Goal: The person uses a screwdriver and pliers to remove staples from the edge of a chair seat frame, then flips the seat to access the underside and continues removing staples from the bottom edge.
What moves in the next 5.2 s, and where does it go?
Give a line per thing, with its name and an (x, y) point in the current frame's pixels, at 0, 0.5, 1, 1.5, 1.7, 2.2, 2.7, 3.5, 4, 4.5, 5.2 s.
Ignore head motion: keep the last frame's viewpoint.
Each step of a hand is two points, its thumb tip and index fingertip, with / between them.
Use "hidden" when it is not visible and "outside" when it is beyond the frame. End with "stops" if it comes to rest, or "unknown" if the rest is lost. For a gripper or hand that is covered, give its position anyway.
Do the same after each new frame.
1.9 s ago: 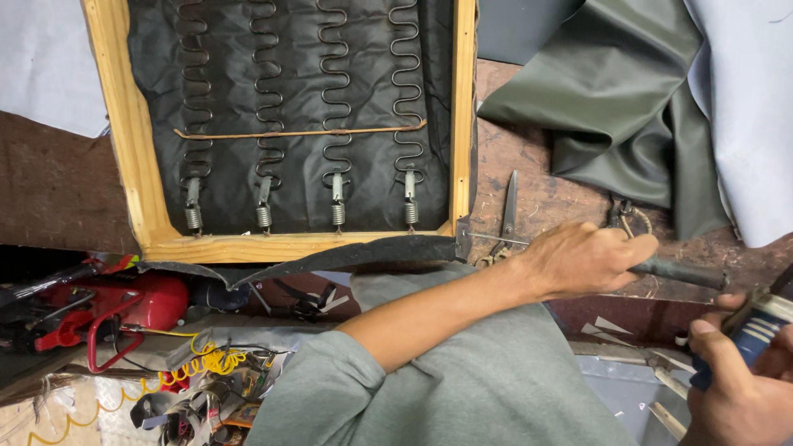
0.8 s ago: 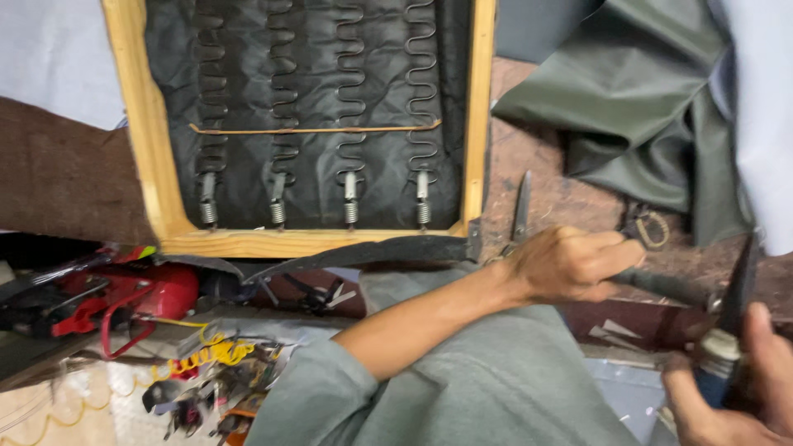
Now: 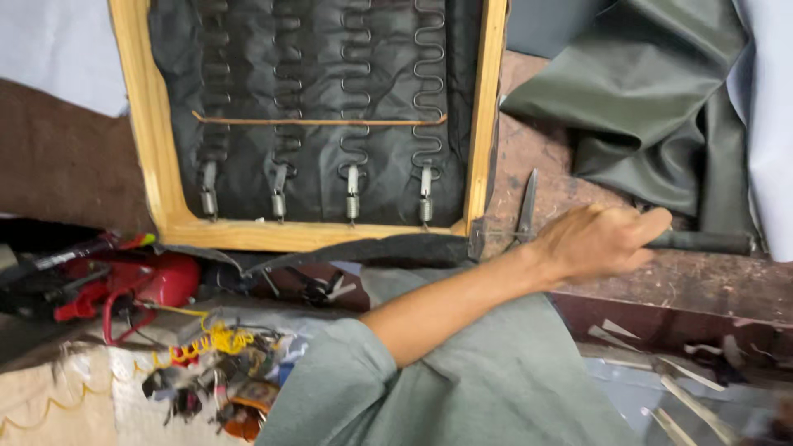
dark-handled screwdriver: (626, 239) (621, 249) (540, 215) (531, 100) (426, 169) (391, 216) (391, 220) (395, 223) (393, 226) stops
blue-handled needle-nose pliers: (732, 331) (738, 324) (778, 362) (699, 309) (587, 281) (533, 255) (534, 252) (530, 234) (520, 252) (522, 249) (507, 246)
left hand: (650, 256)/(642, 232) (636, 254)/(639, 237) (563, 208)/(561, 209) (578, 86)/(569, 86) (468, 142)/(449, 144) (424, 200)/(414, 194) (425, 205)/(415, 198) (430, 211)/(418, 198) (423, 211)/(413, 200) stops
right hand: (707, 348)/(732, 335) (740, 357)/(760, 346) (727, 382)/(749, 375) (663, 320)/(682, 290) (571, 301)/(572, 262) (540, 276)/(516, 236) (550, 275)/(520, 237) (536, 254)/(509, 227) (519, 264)/(502, 269) (508, 266)/(513, 249) (500, 265)/(488, 263)

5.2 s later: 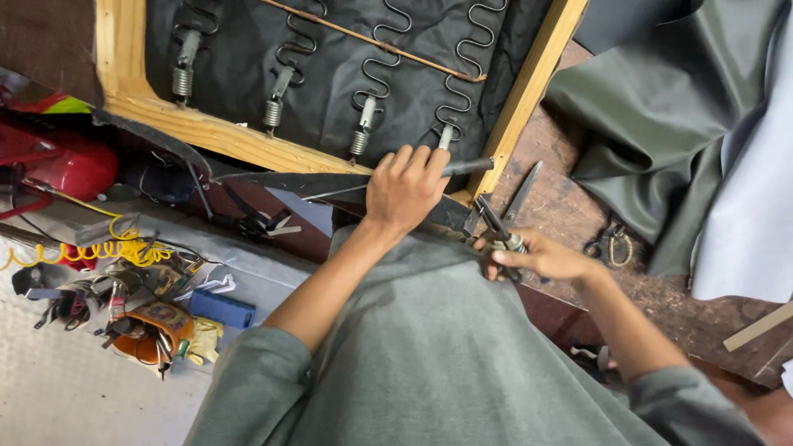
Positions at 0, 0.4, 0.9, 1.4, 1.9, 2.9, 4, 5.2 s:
dark-handled screwdriver: (403, 180) (402, 179) (404, 175) (588, 310) (585, 308) (574, 298) (589, 267) (470, 159)
blue-handled needle-nose pliers: (507, 239) (513, 230) (553, 260) (569, 274) (580, 284) (648, 397) (674, 341) (523, 268)
left hand: (447, 175)/(439, 163) (448, 177)/(440, 162) (451, 171)/(448, 157) (611, 319)/(609, 310) (606, 328)/(610, 310) (618, 310)/(599, 295) (603, 281)/(606, 265) (532, 147)/(504, 141)
right hand: (497, 256)/(478, 249) (494, 241)/(507, 242) (536, 259)/(534, 251) (547, 290)/(542, 290) (556, 298)/(558, 291) (608, 368)/(671, 353) (673, 374)/(702, 360) (518, 291)/(511, 254)

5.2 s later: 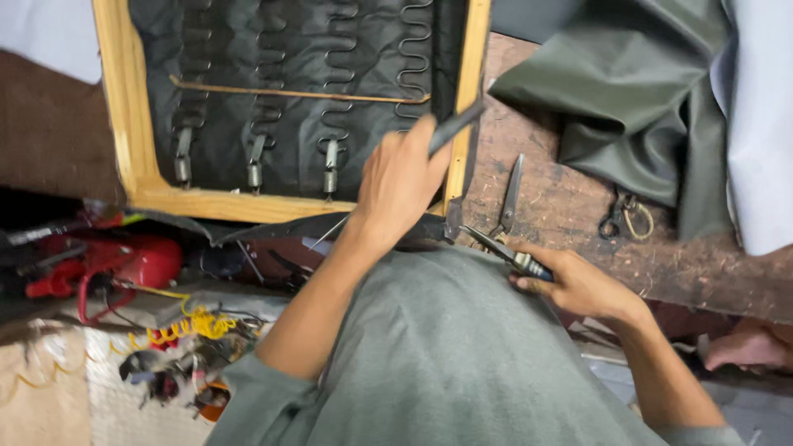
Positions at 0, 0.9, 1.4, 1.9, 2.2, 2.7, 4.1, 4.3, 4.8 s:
dark-handled screwdriver: (406, 170) (398, 231) (399, 230) (402, 232) (401, 233) (399, 232) (403, 233) (400, 231) (431, 214)
blue-handled needle-nose pliers: (520, 260) (511, 244) (503, 254) (506, 254) (505, 252) (580, 231) (506, 254) (552, 250) (592, 270)
left hand: (456, 143)/(435, 146) (442, 236)/(414, 223) (438, 225)/(415, 220) (441, 229)/(418, 221) (438, 229)/(418, 219) (445, 230)/(418, 221) (443, 232)/(423, 219) (442, 230)/(423, 214) (461, 204)/(449, 196)
right hand: (519, 285)/(507, 249) (508, 266)/(492, 230) (493, 271)/(491, 258) (501, 271)/(488, 269) (503, 262)/(503, 242) (556, 245)/(557, 229) (492, 266)/(491, 247) (533, 258)/(533, 245) (575, 283)/(579, 272)

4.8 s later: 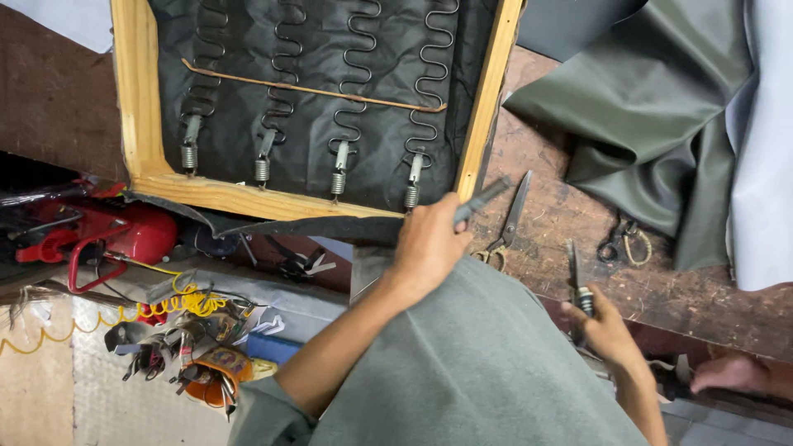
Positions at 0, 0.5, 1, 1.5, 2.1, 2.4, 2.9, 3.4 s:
dark-handled screwdriver: (436, 233) (456, 278) (438, 227) (471, 151) (491, 112) (515, 135) (511, 121) (516, 122)
blue-handled needle-nose pliers: (581, 294) (558, 273) (581, 291) (560, 290) (577, 281) (636, 210) (652, 133) (678, 9)
left hand: (467, 225)/(455, 217) (479, 276)/(488, 259) (473, 210)/(461, 209) (507, 123)/(488, 160) (527, 89)/(517, 124) (554, 113)/(534, 144) (545, 108)/(540, 122) (547, 107)/(530, 133)
right hand: (564, 305)/(568, 294) (542, 289)/(551, 269) (561, 303)/(572, 292) (550, 305)/(564, 290) (564, 304)/(567, 283) (617, 257)/(637, 187) (617, 93)/(614, 43) (609, 107)/(583, 38)

